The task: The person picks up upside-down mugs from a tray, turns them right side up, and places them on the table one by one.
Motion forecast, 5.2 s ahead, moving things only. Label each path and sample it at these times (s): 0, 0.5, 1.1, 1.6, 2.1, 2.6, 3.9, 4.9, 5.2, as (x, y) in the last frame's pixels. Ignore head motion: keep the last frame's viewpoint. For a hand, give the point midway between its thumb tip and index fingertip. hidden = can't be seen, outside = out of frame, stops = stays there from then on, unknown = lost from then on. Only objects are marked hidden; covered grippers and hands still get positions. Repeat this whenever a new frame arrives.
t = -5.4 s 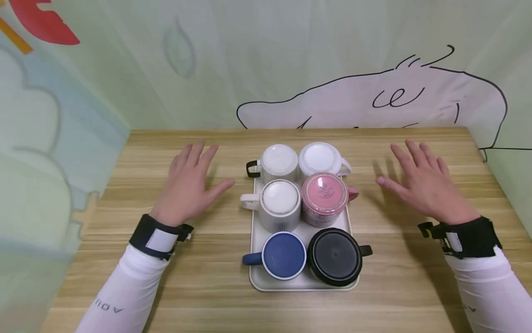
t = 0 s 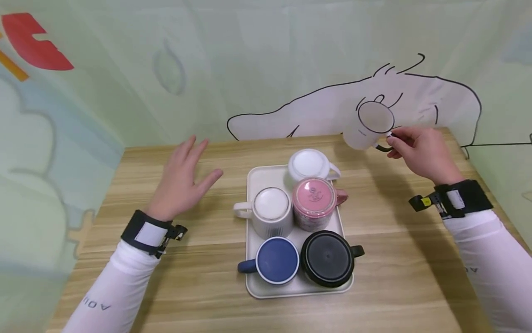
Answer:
white mug with black handle: (368, 126) (370, 136) (368, 141) stops
ribbed white mug: (272, 213) (272, 213) (272, 213) (272, 213) (272, 213) (272, 213) (272, 213) (267, 204) (261, 186)
left hand: (206, 156) (200, 168) (200, 176) (200, 177) (203, 178) (215, 182) (239, 200) (236, 202) (227, 186)
right hand: (374, 139) (377, 146) (375, 149) (378, 149) (379, 147) (381, 137) (346, 187) (349, 195) (350, 187)

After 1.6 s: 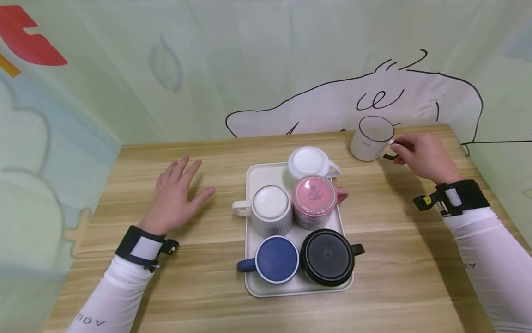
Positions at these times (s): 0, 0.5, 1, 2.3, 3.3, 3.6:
ribbed white mug: (271, 211) (271, 211) (271, 211) (271, 211) (266, 203) (260, 184)
left hand: (199, 175) (202, 176) (214, 180) (238, 199) (235, 201) (226, 184)
right hand: (379, 146) (380, 144) (382, 135) (347, 185) (349, 193) (351, 185)

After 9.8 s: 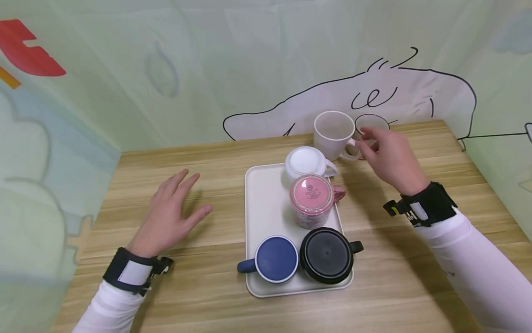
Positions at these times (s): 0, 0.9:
left hand: (196, 192) (229, 233)
right hand: (345, 137) (350, 171)

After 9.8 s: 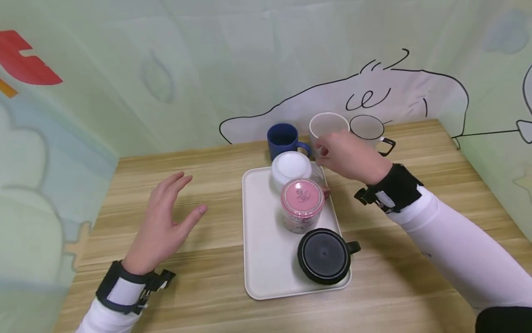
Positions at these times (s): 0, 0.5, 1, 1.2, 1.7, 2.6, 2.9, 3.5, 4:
smooth white mug: (291, 170) (291, 170) (291, 169) (292, 169) (288, 167) (273, 138) (261, 130) (254, 120) hidden
left hand: (191, 193) (199, 198) (209, 203) (211, 204) (212, 203) (225, 180) (244, 169) (254, 157) unknown
right hand: (305, 158) (305, 173) (301, 174) (301, 173) (297, 170) (288, 145) (279, 143) (265, 148) unknown

